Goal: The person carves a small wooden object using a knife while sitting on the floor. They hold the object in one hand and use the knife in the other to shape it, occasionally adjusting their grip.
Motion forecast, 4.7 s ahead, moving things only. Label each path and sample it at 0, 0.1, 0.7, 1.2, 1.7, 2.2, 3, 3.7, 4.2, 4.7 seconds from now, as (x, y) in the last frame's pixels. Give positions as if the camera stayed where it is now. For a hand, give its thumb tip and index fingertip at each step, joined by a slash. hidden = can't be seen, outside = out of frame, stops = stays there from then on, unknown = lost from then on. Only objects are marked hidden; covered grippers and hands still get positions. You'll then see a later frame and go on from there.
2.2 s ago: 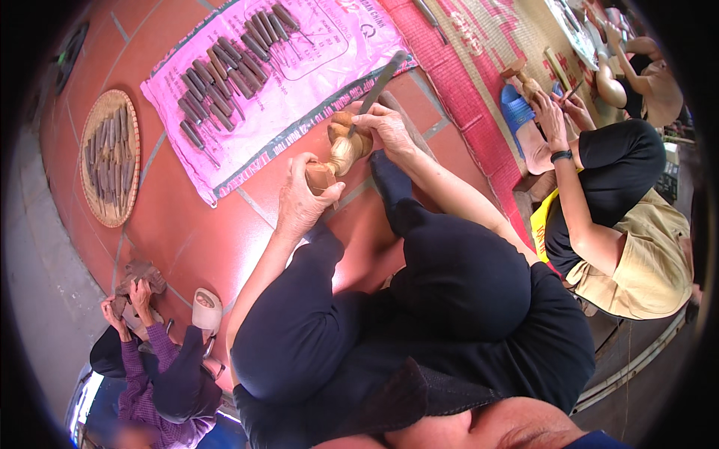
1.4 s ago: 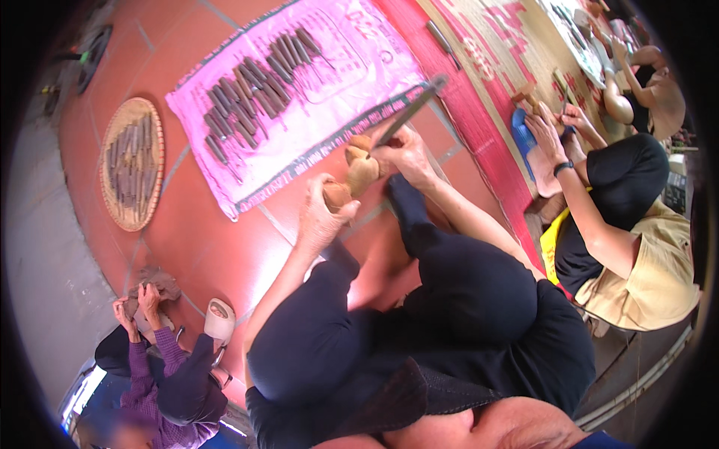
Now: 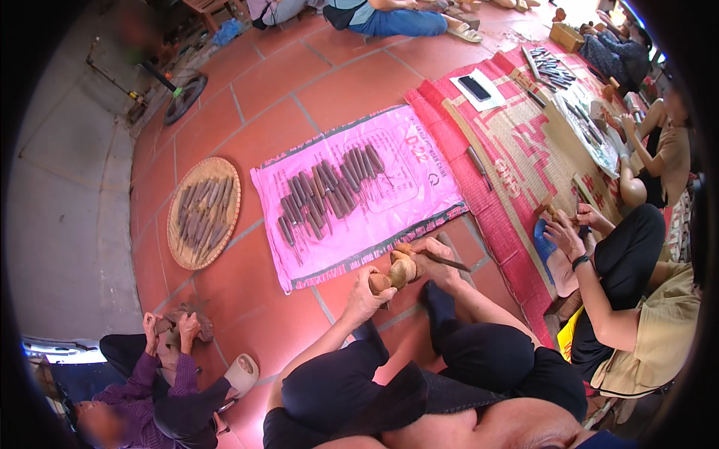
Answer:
long flat metal carving knife: (443, 260) (448, 251) (449, 247) (433, 250) (451, 240) (434, 235) (433, 241) (429, 242) (433, 240) (428, 243)

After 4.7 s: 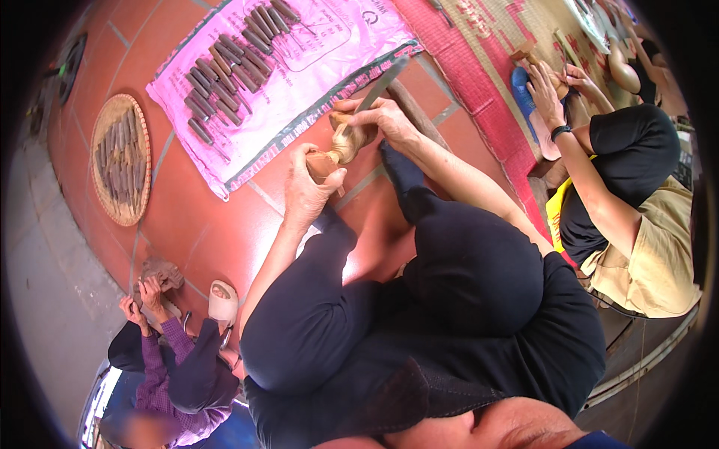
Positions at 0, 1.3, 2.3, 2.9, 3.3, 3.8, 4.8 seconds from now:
long flat metal carving knife: (373, 95) (371, 90) (365, 86) (374, 79) (363, 85) (362, 85) (357, 90)
left hand: (344, 173)/(316, 149) (349, 178)/(322, 151) (346, 176)/(319, 150) (347, 177)/(321, 151) (349, 178)/(322, 150) (354, 180)/(326, 151) (359, 185)/(334, 152)

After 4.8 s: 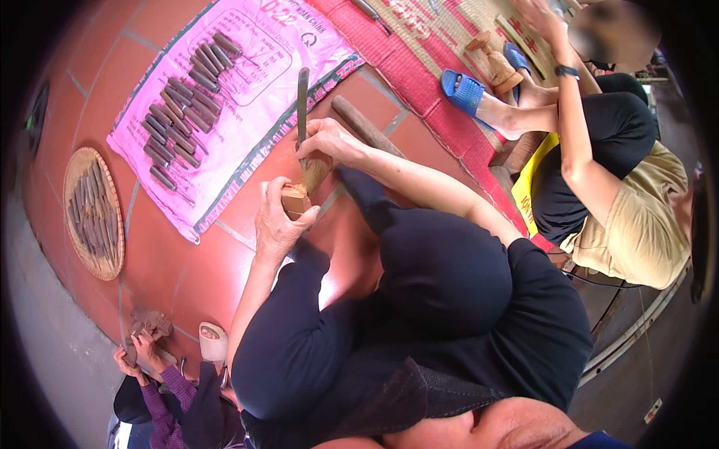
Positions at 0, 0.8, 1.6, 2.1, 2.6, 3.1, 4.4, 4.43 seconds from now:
long flat metal carving knife: (302, 116) (306, 107) (322, 100) (310, 110) (321, 100) (305, 107) stops
left hand: (318, 210)/(289, 182) (315, 210)/(287, 182) (313, 206)/(283, 181) (307, 203)/(278, 180) stops

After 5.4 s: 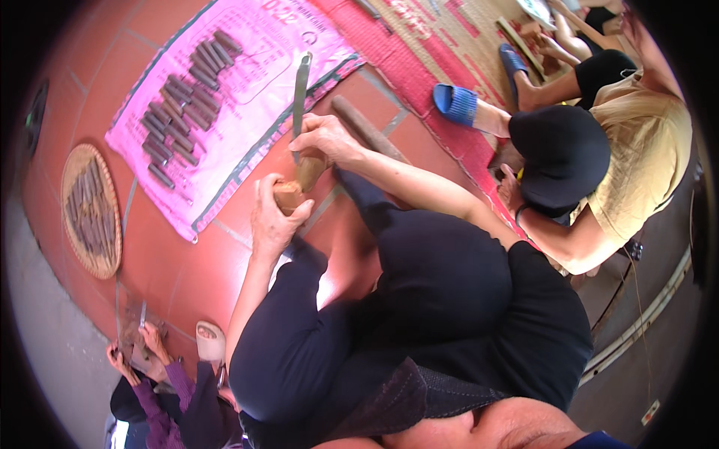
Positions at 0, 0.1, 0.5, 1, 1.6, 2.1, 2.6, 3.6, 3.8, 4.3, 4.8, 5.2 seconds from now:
long flat metal carving knife: (300, 106) (301, 107) (317, 102) (312, 108) (316, 99) (295, 111) (313, 108) (300, 109) (305, 105) (303, 106) (312, 99) (305, 103)
right hand: (294, 145)/(301, 145) (297, 143)/(303, 142) (305, 141)/(300, 133) (303, 140)/(299, 129) (303, 137)/(300, 132) (301, 147)/(306, 147) (304, 141)/(307, 139) (300, 147)/(311, 148) (298, 144)/(310, 146) stops

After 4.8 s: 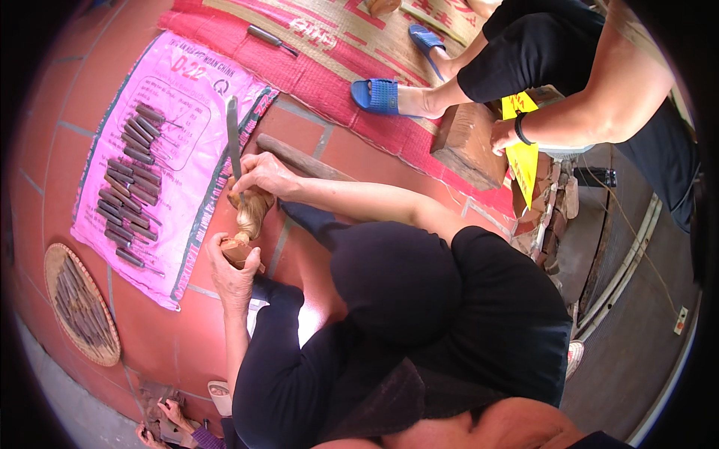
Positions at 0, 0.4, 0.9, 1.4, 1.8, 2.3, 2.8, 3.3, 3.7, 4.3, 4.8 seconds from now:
long flat metal carving knife: (235, 148) (230, 154) (220, 166) (239, 144) (239, 142) (225, 158) (236, 147) (221, 160) (225, 161) (237, 142) (232, 147)

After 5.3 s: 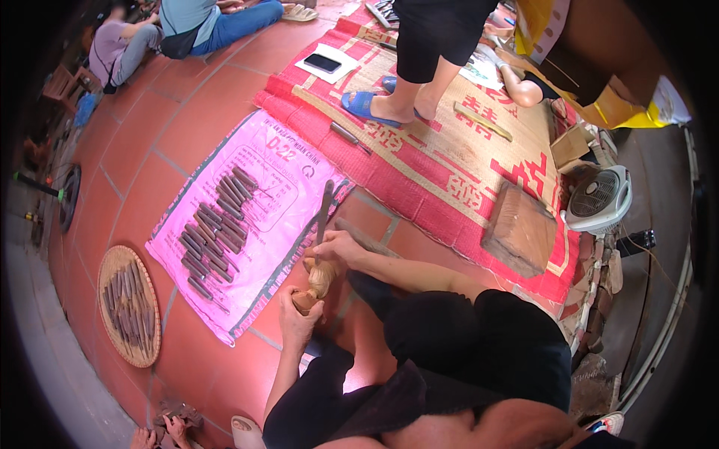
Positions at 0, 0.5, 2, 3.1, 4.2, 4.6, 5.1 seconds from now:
long flat metal carving knife: (324, 216) (306, 227) (313, 230) (321, 221) (305, 230) (301, 233) (310, 230)

